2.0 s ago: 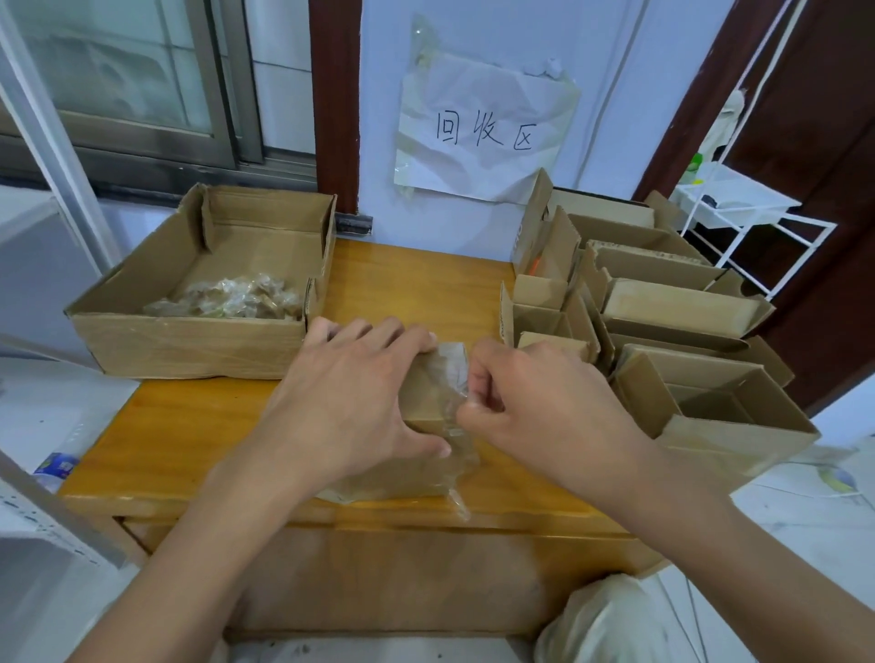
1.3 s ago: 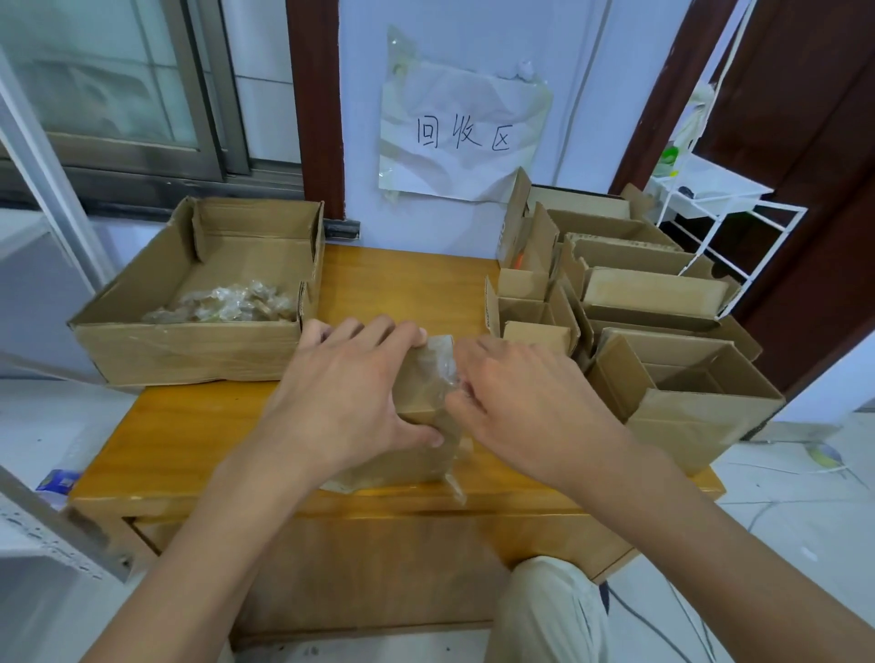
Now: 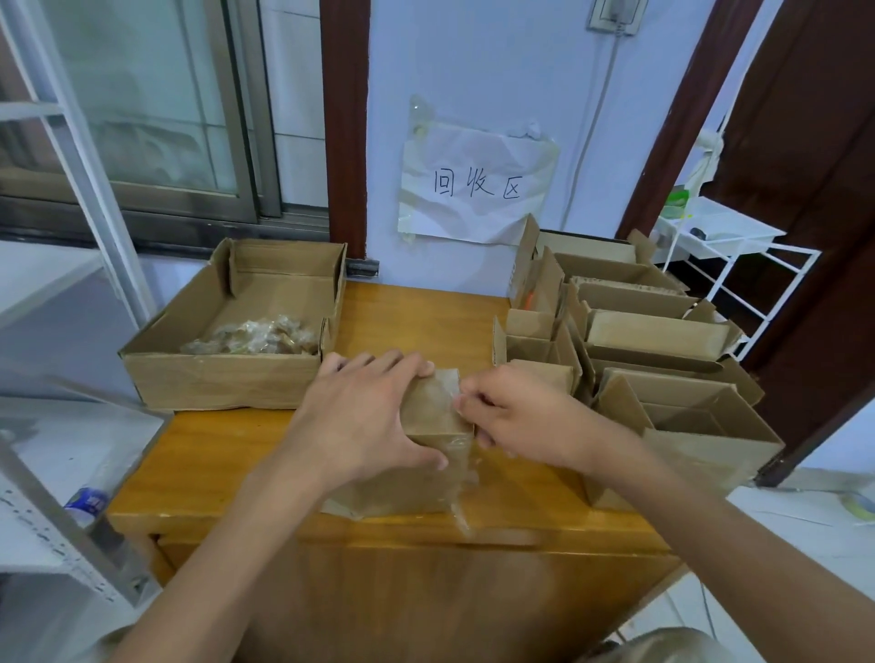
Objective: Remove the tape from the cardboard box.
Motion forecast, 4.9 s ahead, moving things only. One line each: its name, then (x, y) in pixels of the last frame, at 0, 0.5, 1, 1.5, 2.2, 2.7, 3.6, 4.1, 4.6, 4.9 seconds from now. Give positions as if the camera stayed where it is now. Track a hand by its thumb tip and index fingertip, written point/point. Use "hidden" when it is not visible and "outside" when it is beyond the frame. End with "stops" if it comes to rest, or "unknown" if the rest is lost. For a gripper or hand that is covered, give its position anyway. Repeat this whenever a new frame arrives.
small brown cardboard box: (402, 446) (408, 443) (409, 444) (409, 446) (434, 464) (488, 476) (476, 477) (442, 462) stops
clear packing tape: (461, 437) (465, 436) (467, 433) (465, 434) (461, 373) (451, 381) (409, 400) (385, 416) (378, 428) (374, 434)
left hand: (458, 456)/(433, 362) (462, 458)/(436, 365) (464, 455)/(434, 360) (464, 456)/(432, 360) (451, 370)/(436, 363) (463, 374)/(412, 392) (402, 414)/(392, 449) (375, 408)/(379, 449) (399, 409)/(370, 449) (406, 420)/(362, 435)
right hand: (458, 395)/(481, 427) (440, 384)/(492, 414) (474, 387)/(482, 424) (462, 394)/(488, 421) (475, 369)/(478, 393) (465, 365)/(461, 380) (421, 371)/(440, 377) (410, 463)/(415, 366) (416, 470)/(410, 373) (412, 463)/(409, 373)

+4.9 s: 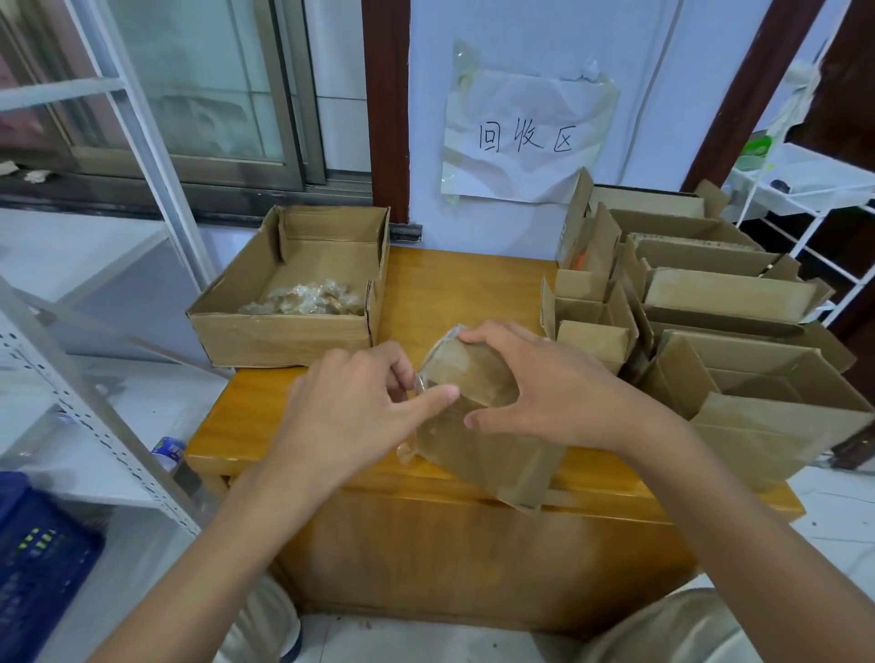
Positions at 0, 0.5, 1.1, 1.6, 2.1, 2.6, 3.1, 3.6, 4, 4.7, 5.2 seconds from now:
small brown cardboard box: (489, 421) (461, 433) (437, 423) (456, 407) (442, 405) (445, 402) (449, 403) (450, 405) (445, 409) stops
clear packing tape: (420, 388) (430, 337) (489, 355) (519, 383) (513, 383) (513, 390) (525, 384) (520, 381) (513, 384) (514, 393) (520, 396)
left hand: (451, 375)/(407, 390) (406, 302)/(398, 325) (475, 425)/(424, 303) (528, 415)/(465, 337) (501, 406)/(451, 335) (502, 402)/(453, 329) (502, 402)/(451, 328) (503, 410)/(451, 334) (499, 412)/(446, 338) (487, 426)/(427, 343) (488, 418)/(429, 334)
right hand: (457, 418)/(454, 330) (493, 353)/(469, 341) (499, 357)/(485, 345) (519, 406)/(525, 387) (509, 384)/(487, 357) (517, 381)/(533, 393) (528, 374)/(525, 333) (522, 336)/(527, 371) (469, 330)/(508, 347) (514, 307)/(504, 351) (532, 326)/(514, 330)

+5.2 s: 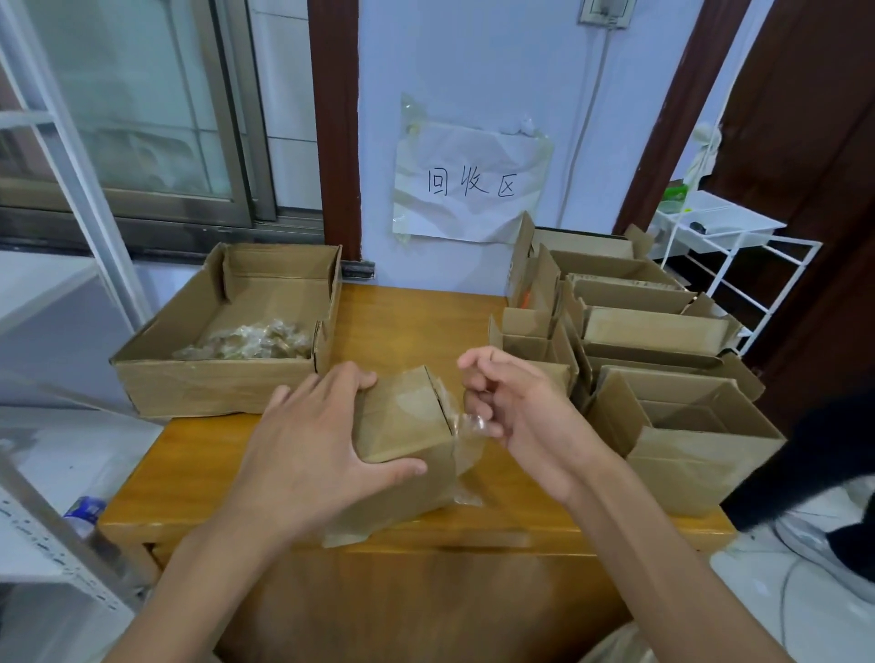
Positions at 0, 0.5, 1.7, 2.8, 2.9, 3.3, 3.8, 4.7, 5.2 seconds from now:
small brown cardboard box: (390, 454) (203, 414) (451, 445) (418, 457) (417, 456) (403, 470) (402, 462) (382, 446) (397, 447)
clear packing tape: (468, 440) (332, 377) (516, 444) (485, 470) (483, 475) (467, 481) (468, 468) (466, 436) (483, 401)
left hand: (435, 466)/(376, 379) (292, 417)/(231, 318) (474, 481)/(431, 368) (414, 505)/(414, 374) (411, 509)/(414, 378) (368, 545)/(395, 391) (370, 520)/(403, 405) (354, 522)/(348, 374) (355, 513)/(316, 359)
right hand: (478, 368)/(460, 374) (368, 283)/(340, 275) (503, 378)/(515, 424) (435, 374)/(458, 408) (424, 397)/(460, 415) (469, 417)/(471, 439) (452, 431)/(465, 457) (489, 413)/(470, 450) (514, 347)/(503, 396)

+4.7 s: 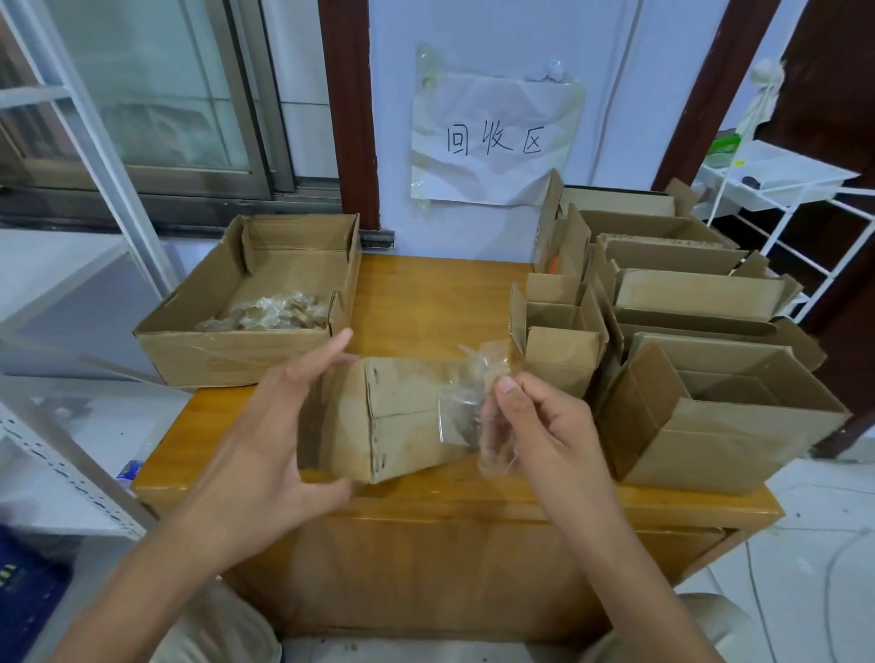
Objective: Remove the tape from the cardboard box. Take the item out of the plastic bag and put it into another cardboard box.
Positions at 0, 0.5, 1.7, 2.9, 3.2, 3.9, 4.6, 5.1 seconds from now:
small brown cardboard box: (388, 417) (404, 417) (391, 402) (401, 383) stops
clear packing tape: (481, 407) (499, 371) (540, 317) (517, 409) (482, 388) (479, 398) (503, 464) (488, 449)
left hand: (366, 493)/(353, 342) (362, 485)/(322, 327) (441, 396)/(381, 339) (492, 402)/(493, 399) (450, 352)/(483, 370) (476, 406)/(493, 381) (503, 440)/(507, 445) (513, 463)/(519, 464)
right hand: (506, 384)/(485, 422) (534, 312)/(522, 365) (572, 232)/(553, 280) (560, 304)/(561, 311) (478, 424)/(482, 397) (480, 444)/(495, 390) (514, 432)/(512, 436) (512, 432)/(510, 440)

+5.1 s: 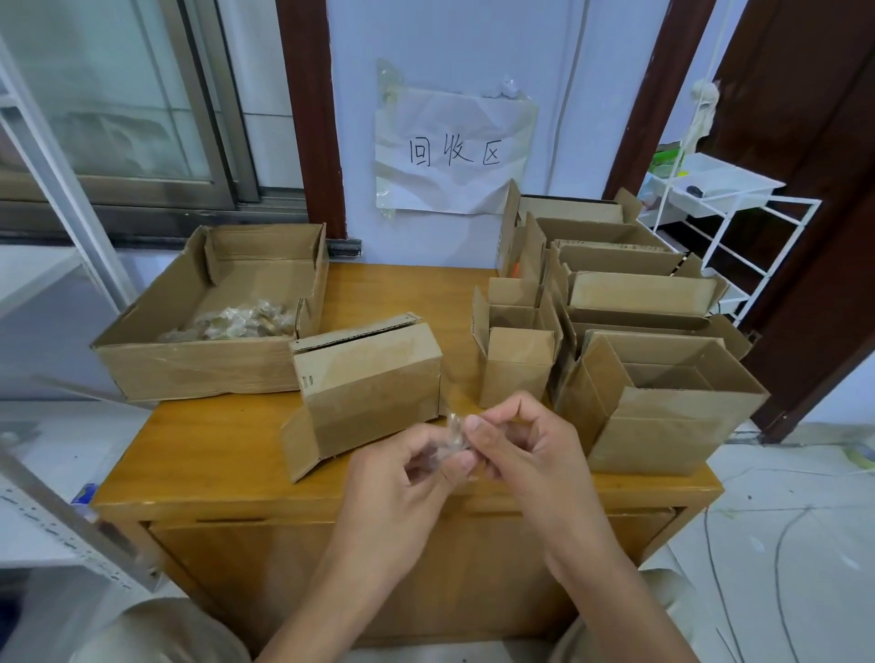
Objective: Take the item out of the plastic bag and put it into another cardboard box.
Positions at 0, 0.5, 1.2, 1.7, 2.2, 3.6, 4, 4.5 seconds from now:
clear packing tape: (451, 442) (426, 475) (422, 446) (432, 472) (439, 474) (269, 360) (232, 285) hidden
left hand: (474, 453)/(480, 454) (444, 427)/(461, 491) (450, 445)/(467, 475) (476, 491)/(461, 512) (433, 479)/(437, 474) (247, 344)/(274, 326) (149, 289)/(169, 276) (205, 323)/(214, 310)
right hand: (472, 424)/(472, 433) (434, 459)/(449, 483) (433, 452)/(423, 455) (444, 452)/(432, 453) (453, 451)/(432, 466) (293, 347)/(265, 396) (241, 281)/(238, 283) (280, 289)/(273, 286)

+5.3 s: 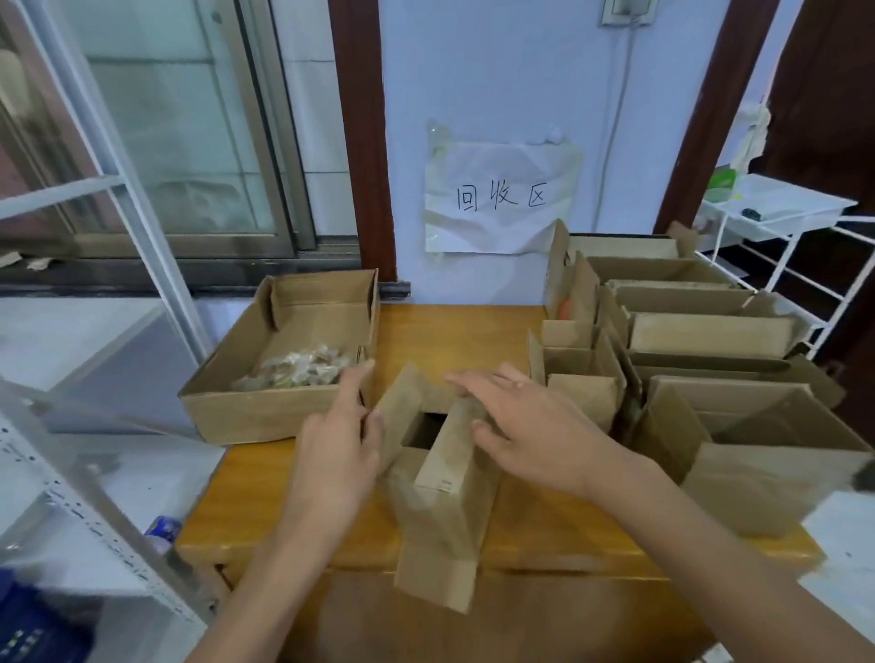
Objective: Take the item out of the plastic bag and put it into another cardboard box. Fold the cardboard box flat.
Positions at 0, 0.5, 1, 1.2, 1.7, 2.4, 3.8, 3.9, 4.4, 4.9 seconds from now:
small brown cardboard box: (437, 476) (454, 483) (458, 492) (465, 496) (469, 476) (432, 465) (443, 493) (444, 473) (441, 491) (439, 494)
left hand: (375, 411)/(385, 377) (447, 440)/(420, 448) (440, 441)/(408, 471) (439, 431)/(413, 463) (497, 536)/(419, 465) (441, 570)/(330, 459) (408, 487)/(373, 448) (405, 462)/(342, 423) (431, 496)/(412, 440) (439, 513)/(420, 443)
right hand: (470, 412)/(438, 367) (463, 433)/(496, 357) (514, 452)/(502, 421) (483, 436)/(498, 436) (467, 380)/(511, 398) (460, 402)/(484, 418) (530, 465)/(512, 461) (494, 466)/(521, 436) (447, 494)/(447, 444) (445, 518)/(435, 475)

